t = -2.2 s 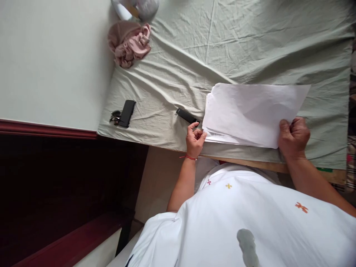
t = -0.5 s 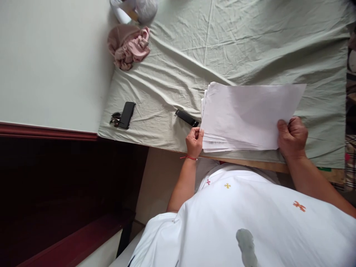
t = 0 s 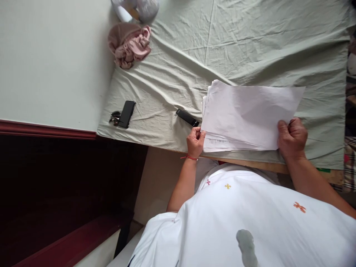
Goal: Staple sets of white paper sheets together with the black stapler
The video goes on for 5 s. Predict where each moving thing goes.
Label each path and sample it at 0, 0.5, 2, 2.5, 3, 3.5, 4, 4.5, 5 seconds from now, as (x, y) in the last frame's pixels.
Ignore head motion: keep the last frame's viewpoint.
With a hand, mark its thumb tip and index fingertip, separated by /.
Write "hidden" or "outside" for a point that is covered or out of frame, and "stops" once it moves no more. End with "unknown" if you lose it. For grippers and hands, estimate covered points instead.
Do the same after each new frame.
stack of white paper sheets: (249, 117) (249, 117) (257, 128) (258, 125) (259, 121) (244, 121) (237, 120) stops
left hand: (205, 131)/(203, 131) (203, 128)/(202, 130) (214, 139)/(212, 132) (211, 137)/(212, 134) (210, 134)/(208, 137) (209, 133)/(207, 134) (195, 132)/(191, 130) (191, 128)/(190, 131) (185, 133)/(188, 120)
right hand: (278, 122)/(285, 129) (277, 122)/(283, 128) (273, 135)/(270, 124) (266, 130)/(271, 124) (263, 128)/(265, 122) (269, 134)/(267, 133) (256, 134)/(258, 133) (254, 131)/(257, 133) (251, 132)/(255, 132)

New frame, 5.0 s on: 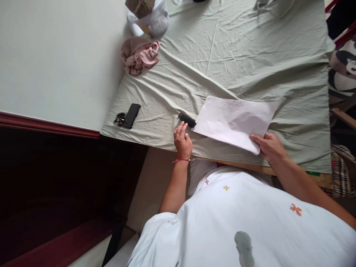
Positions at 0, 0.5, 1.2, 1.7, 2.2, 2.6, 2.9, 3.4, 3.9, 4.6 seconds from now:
stack of white paper sheets: (234, 123) (234, 123) (236, 123) (239, 131) (232, 128) (228, 128) (230, 129) (234, 127) (237, 123) (239, 123)
left hand: (186, 135)/(189, 124) (187, 134)/(193, 122) (191, 137)/(193, 123) (182, 133)/(194, 134) (199, 137)/(200, 142) (197, 137)/(198, 140) (193, 137)/(195, 138) (200, 139)/(197, 136) (200, 138)/(197, 138) (200, 137)/(198, 141)
right hand: (247, 136)/(250, 136) (246, 138)/(249, 137) (248, 138)/(251, 138) (262, 145)/(262, 143) (254, 134)/(259, 139) (257, 133)/(259, 135) (257, 133)/(259, 135) (260, 132)/(262, 134) (263, 131)/(266, 133) (265, 131)/(266, 132)

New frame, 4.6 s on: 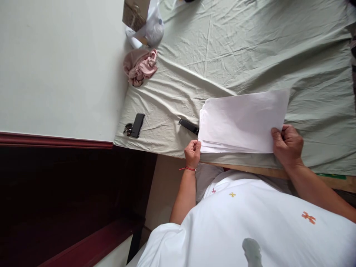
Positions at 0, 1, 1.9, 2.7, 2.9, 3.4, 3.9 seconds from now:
left hand: (201, 141)/(201, 145) (199, 139)/(199, 144) (200, 141)/(200, 145) (199, 139)/(199, 143) (201, 140)/(200, 143) (202, 141)/(200, 142) (195, 138)/(199, 138)

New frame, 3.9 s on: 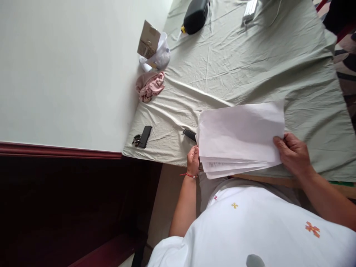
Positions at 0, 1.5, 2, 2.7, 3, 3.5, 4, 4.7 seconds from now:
left hand: (197, 147)/(202, 147) (212, 151)/(206, 144) (212, 147)/(211, 145) (211, 149)/(210, 153) (208, 151)/(206, 151) (200, 146)/(196, 148) (190, 145)/(191, 138) (192, 148)/(198, 138)
right hand: (272, 138)/(275, 143) (266, 145)/(262, 136) (262, 139)/(261, 134) (268, 145)/(271, 147) (268, 146)/(272, 147) unknown

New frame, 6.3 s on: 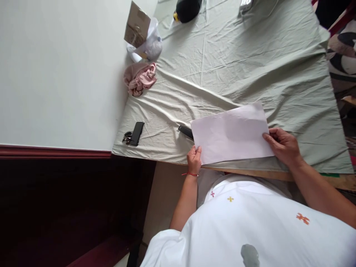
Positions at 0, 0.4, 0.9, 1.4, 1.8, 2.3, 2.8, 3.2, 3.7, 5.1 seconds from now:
stack of white paper sheets: (231, 136) (233, 133) (237, 130) (239, 128) (240, 128) (239, 127) (240, 127) (239, 128) (241, 126) (235, 133)
left hand: (200, 146)/(202, 148) (202, 149)/(200, 146) (202, 148)/(201, 151) (202, 147)/(200, 154) (203, 148)/(200, 154) (203, 148)/(201, 154) (204, 148)/(202, 152) (201, 147)/(199, 155) (205, 152)/(203, 148) (198, 145)/(198, 153)
right hand: (262, 135)/(262, 135) (265, 133)/(266, 134) (268, 132)/(269, 133) (269, 131)/(271, 133) (270, 131)/(271, 133) (270, 130)/(272, 134) (271, 130)/(270, 132) (270, 130)/(272, 134) (272, 130)/(273, 133) (263, 133)/(269, 138)

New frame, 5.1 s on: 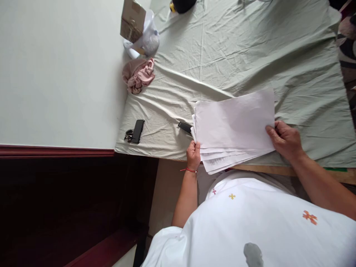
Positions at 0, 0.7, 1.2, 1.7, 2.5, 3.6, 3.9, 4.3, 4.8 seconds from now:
stack of white paper sheets: (236, 128) (253, 98) (249, 131) (248, 130) (243, 120) (241, 136) (241, 131) (235, 131) (235, 127)
left hand: (199, 142)/(198, 149) (196, 137)/(191, 130) (203, 144)/(199, 133) (207, 145)/(205, 138) unknown
right hand: (265, 128)/(271, 133) (271, 134)/(274, 122) (264, 138)/(263, 129) (264, 138)/(262, 128) (257, 130)/(257, 124) (263, 144)/(268, 145) (260, 141)/(264, 141) (252, 140)/(255, 140) (250, 137)/(254, 138)

